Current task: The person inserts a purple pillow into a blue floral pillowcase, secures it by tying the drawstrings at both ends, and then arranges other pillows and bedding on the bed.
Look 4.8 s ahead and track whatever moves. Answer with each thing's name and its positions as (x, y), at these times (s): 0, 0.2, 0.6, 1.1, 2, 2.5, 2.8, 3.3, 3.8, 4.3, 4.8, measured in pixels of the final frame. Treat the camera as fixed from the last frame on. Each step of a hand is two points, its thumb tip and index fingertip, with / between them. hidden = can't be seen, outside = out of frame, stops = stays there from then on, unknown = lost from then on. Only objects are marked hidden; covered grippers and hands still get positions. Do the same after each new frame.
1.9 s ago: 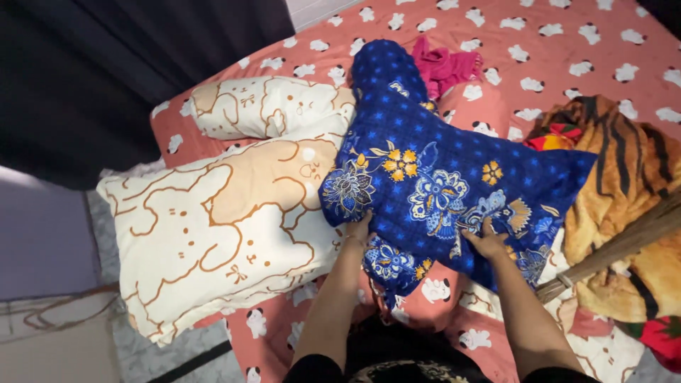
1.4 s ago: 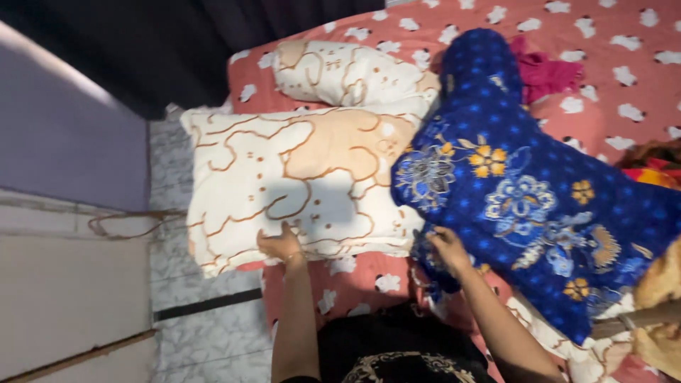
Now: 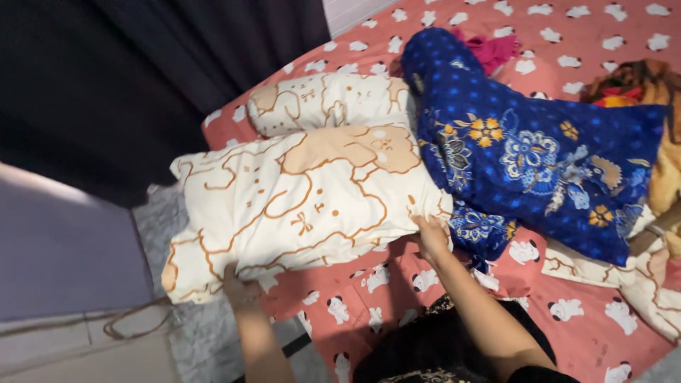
white cartoon bear pillow: (309, 197) (309, 204) (306, 200) (474, 140) (529, 107) (499, 117) stops
white cartoon bear pillow: (319, 259) (324, 265) (344, 274) (675, 340) (536, 191) (503, 193) stops
pink dog-print pillow: hidden hidden hidden hidden hidden (338, 198) (338, 198) (329, 196) (324, 205) (456, 303) outside
left hand: (234, 261)/(241, 250) (235, 270)/(245, 256) (191, 254)/(183, 220) (272, 182)/(291, 139) (405, 149)/(406, 135) (373, 184)/(369, 184) (306, 225)/(289, 227) (295, 240)/(266, 243) (278, 267)/(253, 270) (292, 323)/(250, 315) (625, 251)/(565, 237)
right hand: (415, 217)/(413, 212) (415, 219)/(411, 215) (456, 216)/(449, 203) outside (655, 189)/(663, 168) (530, 217)/(547, 212) (398, 218)/(398, 201) (403, 156)/(411, 137) (387, 194)/(390, 171) (475, 233)/(474, 216) outside

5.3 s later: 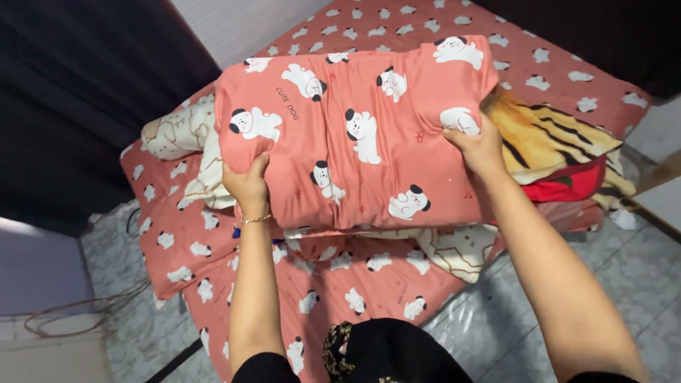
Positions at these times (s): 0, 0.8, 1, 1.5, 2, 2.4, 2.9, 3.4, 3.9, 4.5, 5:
pink dog-print pillow: (356, 138) (510, 42) (524, 31) (535, 7) outside (501, 5) (484, 29) (487, 33) outside (445, 13) outside
left hand: (263, 153)/(238, 142) (422, 55)/(398, 49) (440, 45)/(413, 41) (480, 3)/outside outside outside (484, 77)/(463, 95) (499, 76)/(475, 89) (458, 11)/(450, 6) (444, 80)/(428, 83) (434, 80)/(433, 87)
right hand: (445, 134)/(453, 116) (573, 32)/(574, 17) (579, 22)/(577, 10) (587, 20)/(586, 10) (585, 18)/(583, 17) (547, 33)/(540, 39) (532, 50)/(544, 33) (527, 54)/(530, 44) outside (489, 46)/(493, 28) (487, 80)/(483, 63)

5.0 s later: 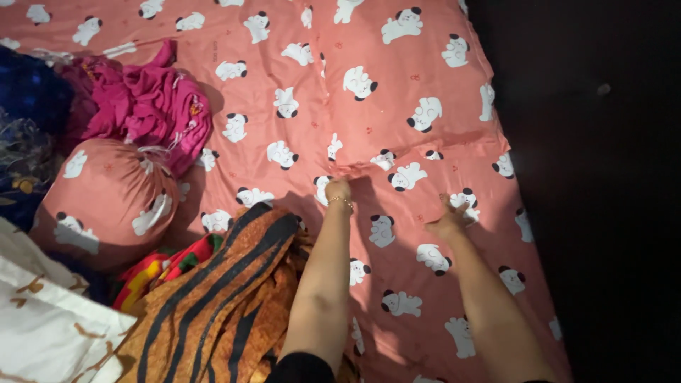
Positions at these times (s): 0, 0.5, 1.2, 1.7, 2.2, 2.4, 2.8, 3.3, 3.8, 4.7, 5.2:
left hand: (347, 174)/(345, 180) (346, 199)/(349, 203) (54, 362)/(67, 359) outside outside outside outside outside outside outside outside
right hand: (424, 226)/(445, 190) (448, 246)/(481, 215) (342, 338)/(372, 272) outside outside outside outside outside outside outside outside

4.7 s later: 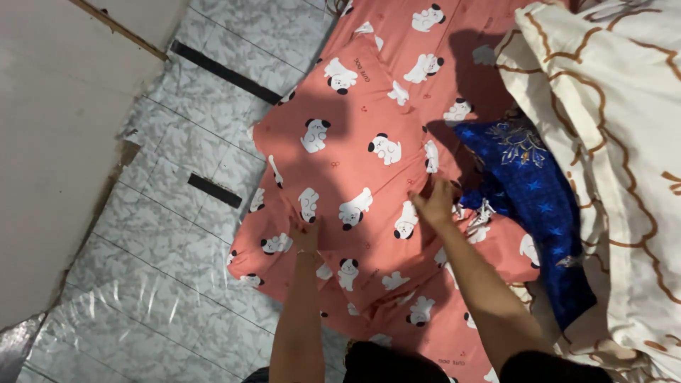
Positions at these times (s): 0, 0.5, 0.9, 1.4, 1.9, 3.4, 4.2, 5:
pink dog-print pillow: (351, 181) (338, 205) (375, 262) outside outside outside outside outside
left hand: (320, 214)/(290, 207) (313, 227)/(304, 224) (318, 266)/(302, 247) outside/(618, 351) outside outside outside outside
right hand: (409, 193)/(432, 172) (409, 204)/(420, 198) (468, 246)/(466, 230) outside outside outside outside outside

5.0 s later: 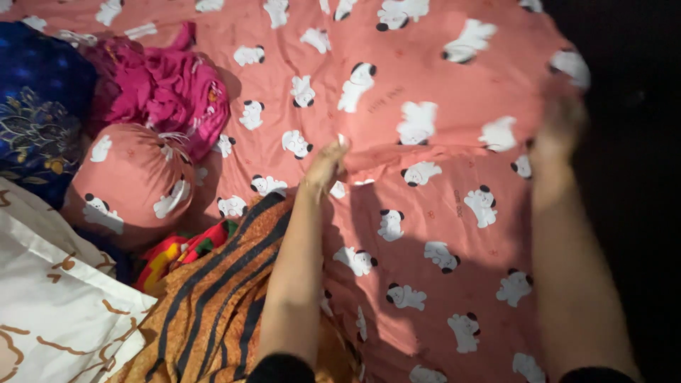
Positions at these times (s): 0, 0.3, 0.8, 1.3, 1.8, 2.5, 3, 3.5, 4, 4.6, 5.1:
pink dog-print pillow: (442, 69) (447, 85) (447, 69) (526, 95) hidden hidden outside (447, 359) (435, 361) (441, 186) (402, 109)
left hand: (350, 151)/(351, 152) (378, 180)/(374, 179) (398, 189)/(396, 193) (413, 191)/(413, 190) (397, 156)/(406, 142) (392, 332)/(406, 312) (354, 372)/(353, 356) (364, 332)/(353, 335) (377, 336)/(368, 320) (320, 93)/(291, 77) (346, 166)/(326, 157)
right hand: (541, 105)/(549, 104) (520, 151)/(521, 162) (455, 206)/(455, 195) (557, 206)/(551, 179) unknown

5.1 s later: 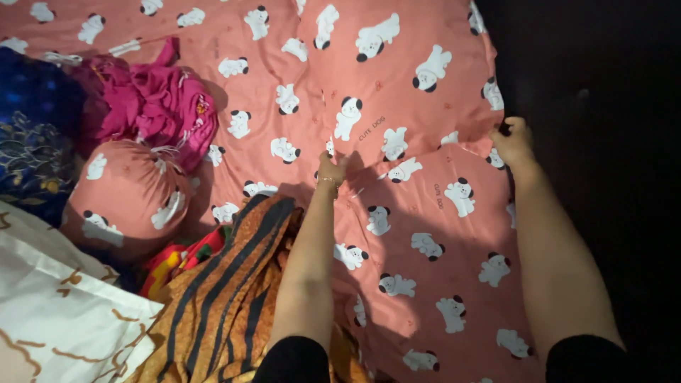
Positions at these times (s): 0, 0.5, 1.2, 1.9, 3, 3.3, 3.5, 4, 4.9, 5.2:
white cartoon bear pillow: (58, 314) (58, 314) (58, 314) (58, 314) (58, 314) (38, 222) (53, 222) (40, 240) (481, 298) (471, 275)
pink dog-print pillow: (404, 80) (396, 62) (388, 75) (370, 12) (370, 12) (370, 12) (370, 12) (370, 12) hidden hidden
left hand: (349, 157)/(328, 150) (352, 140)/(331, 138) (339, 120)/(308, 109) (385, 198)/(363, 196) outside outside outside outside outside outside
right hand: (488, 129)/(507, 118) (468, 93)/(493, 82) (466, 98)/(492, 84) (465, 191)/(474, 162) (158, 321)/(174, 254) (97, 306)/(106, 232) (66, 316)/(94, 229) (54, 313)/(62, 297) outside outside

